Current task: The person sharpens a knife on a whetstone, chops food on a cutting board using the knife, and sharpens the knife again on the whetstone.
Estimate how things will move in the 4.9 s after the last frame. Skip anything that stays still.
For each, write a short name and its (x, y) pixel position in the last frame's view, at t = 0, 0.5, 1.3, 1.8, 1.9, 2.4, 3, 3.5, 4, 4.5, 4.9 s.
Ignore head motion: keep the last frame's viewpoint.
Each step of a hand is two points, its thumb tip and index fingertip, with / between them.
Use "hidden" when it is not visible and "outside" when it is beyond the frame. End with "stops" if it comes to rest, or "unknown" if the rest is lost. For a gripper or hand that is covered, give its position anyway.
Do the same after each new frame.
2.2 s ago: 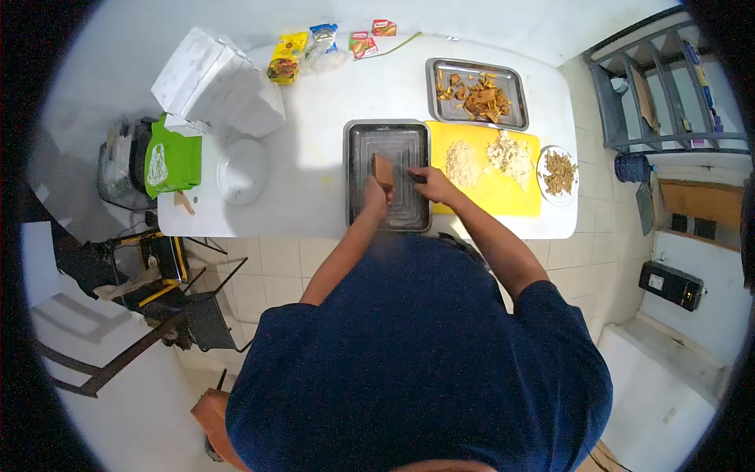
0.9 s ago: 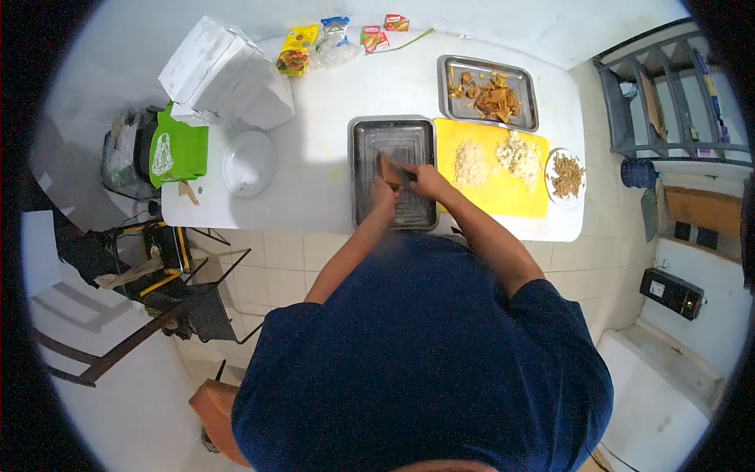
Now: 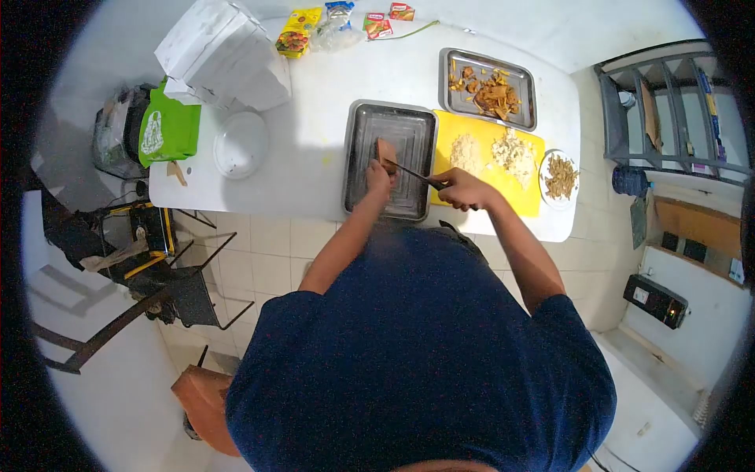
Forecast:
black-handled kitchen knife: (422, 178) (408, 173) (418, 165) (420, 182) (416, 166) (425, 176) (429, 165) (426, 179) (438, 168) (440, 170) (433, 171)
orange and blue-grey whetstone: (386, 157) (387, 157) (387, 156) (387, 156) (386, 156) (386, 159) (386, 160) (388, 158) (385, 131) stops
left hand: (376, 160)/(386, 165) (375, 161)/(389, 167) (375, 161)/(389, 167) (374, 162)/(389, 167) (375, 162)/(390, 169) (375, 163)/(389, 168) (375, 163)/(389, 167) (379, 162)/(391, 167) (389, 142)/(372, 128) (395, 158)/(386, 137) (392, 148)/(383, 129)
right hand: (444, 198)/(428, 183) (424, 195)/(414, 179) (431, 184)/(419, 165) (435, 202)/(424, 187) (426, 186)/(417, 169) (437, 196)/(425, 176) (444, 184)/(431, 167) (448, 195)/(432, 181) (443, 190)/(440, 168) (444, 192)/(442, 170) (432, 186)/(433, 174)

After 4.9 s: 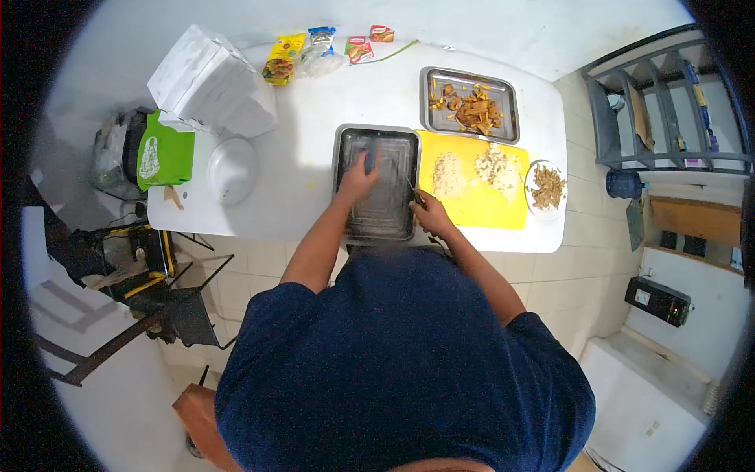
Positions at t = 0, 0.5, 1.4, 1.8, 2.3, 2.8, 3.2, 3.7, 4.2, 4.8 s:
black-handled kitchen knife: (414, 191) (390, 185) (383, 185) (391, 174) (390, 174) (384, 176) (384, 155) (383, 147) (384, 144) (378, 147)
orange and blue-grey whetstone: (369, 157) (350, 165) (347, 170) (355, 176) (363, 186) (361, 188) stops
left hand: (374, 170)/(366, 152) (338, 166)/(350, 167) (334, 172)/(345, 169) (347, 174)/(357, 175) (372, 194)/(375, 200) (370, 196)/(372, 203) (378, 174)/(389, 173) (379, 160)/(372, 160) (378, 142)/(371, 146) (367, 121)/(359, 128)
right hand: (413, 206)/(415, 194) (391, 205)/(399, 191) (385, 202)/(389, 193) (393, 182)/(393, 189) (397, 183)/(401, 191) (392, 180)/(391, 195) (391, 166)/(381, 180) (390, 158)/(377, 167) (392, 158)/(383, 171) (387, 162)/(383, 175)

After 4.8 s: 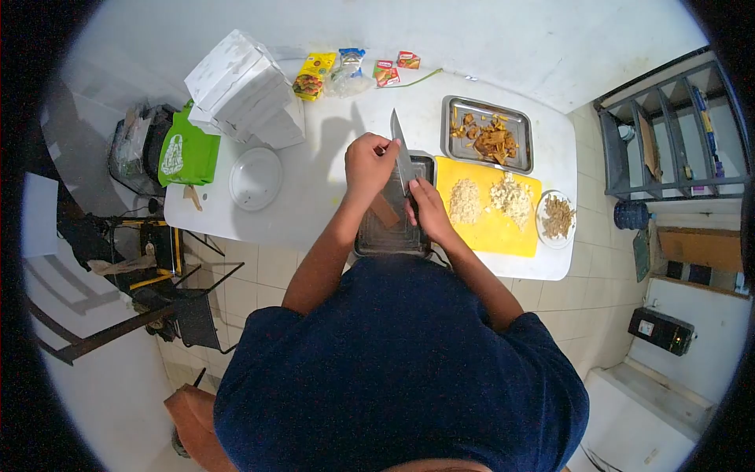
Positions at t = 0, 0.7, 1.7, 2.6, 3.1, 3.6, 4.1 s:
black-handled kitchen knife: (406, 169) (408, 187) (409, 191) (414, 200) (413, 197) (410, 199) (464, 222)
left hand: (397, 143)/(389, 149) (388, 132)/(380, 138) (400, 162)/(402, 161) (404, 177)/(408, 179) (407, 174)/(411, 176) (344, 159)/(350, 158) (429, 208)/(429, 209)
right hand: (413, 183)/(408, 195) (419, 201)/(417, 212) (421, 206)/(415, 225) (426, 216)/(419, 234) (426, 212)/(420, 231) (417, 213)/(427, 212) (467, 232)/(467, 238)

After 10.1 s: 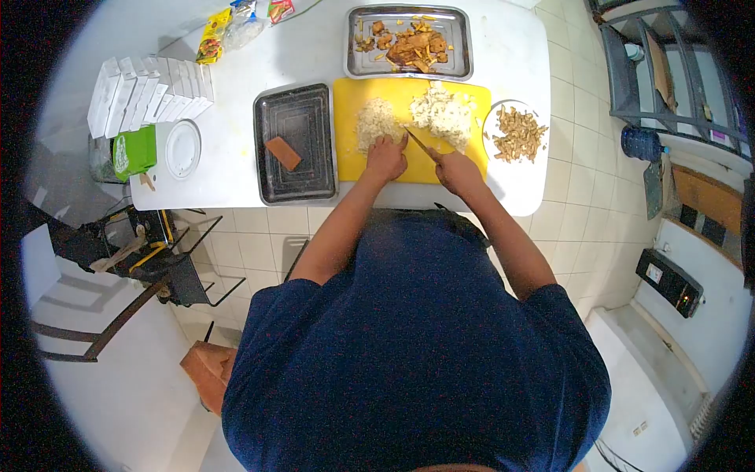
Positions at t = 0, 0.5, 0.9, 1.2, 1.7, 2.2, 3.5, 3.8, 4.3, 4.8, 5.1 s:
black-handled kitchen knife: (428, 150) (439, 157) (433, 155) (424, 158) (457, 207) (396, 174) (300, 159) (301, 156) (306, 161) (308, 155) (308, 146)
left hand: (400, 158)/(405, 136) (402, 157)/(405, 137) (401, 129)/(395, 115) (391, 122)/(384, 102) (400, 145)/(410, 114) (348, 148)/(348, 137) (292, 163)/(275, 148) (292, 149)/(291, 140) (288, 149)/(279, 150) (295, 150)/(274, 141) (281, 145)/(295, 142)
right hand: (441, 167)/(430, 150) (444, 167)/(440, 145) (439, 157)/(418, 146) (433, 163)/(408, 152) (460, 198)/(448, 184) (399, 193)/(407, 166) (314, 180)/(319, 166) (313, 173)/(317, 157) (314, 178)/(319, 162) (316, 172)/(320, 156) (312, 157)/(321, 156)

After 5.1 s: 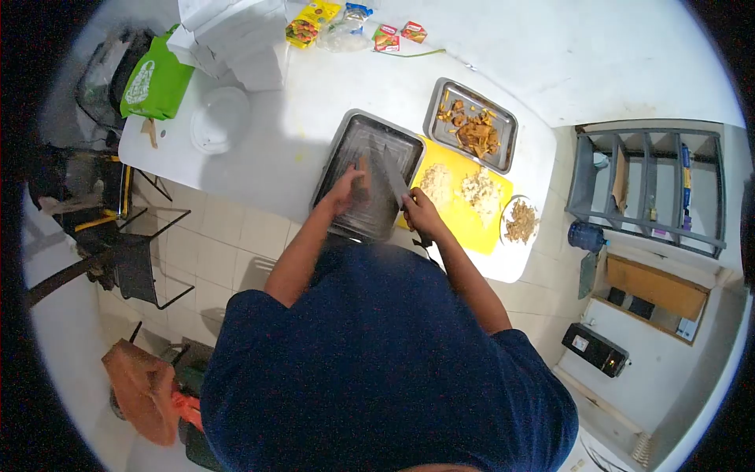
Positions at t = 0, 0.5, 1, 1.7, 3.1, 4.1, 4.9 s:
black-handled kitchen knife: (399, 186) (386, 185) (394, 191) (400, 194) (409, 195) (405, 185) (411, 204)
orange and blue-grey whetstone: (360, 173) (364, 176) (360, 165) (364, 167) (372, 172) (374, 153) (376, 146)
left hand: (360, 172)/(365, 174) (359, 165)/(374, 174) (348, 144)/(372, 160) (344, 145)/(369, 159) (349, 149)/(375, 164) (359, 144)/(371, 149) (360, 143)/(376, 145)
right hand: (403, 198)/(404, 200) (392, 191)/(399, 209) (400, 198)/(408, 198) (403, 199)/(403, 204) (410, 197)/(411, 210) (412, 199)/(417, 201) (413, 207)/(417, 219)

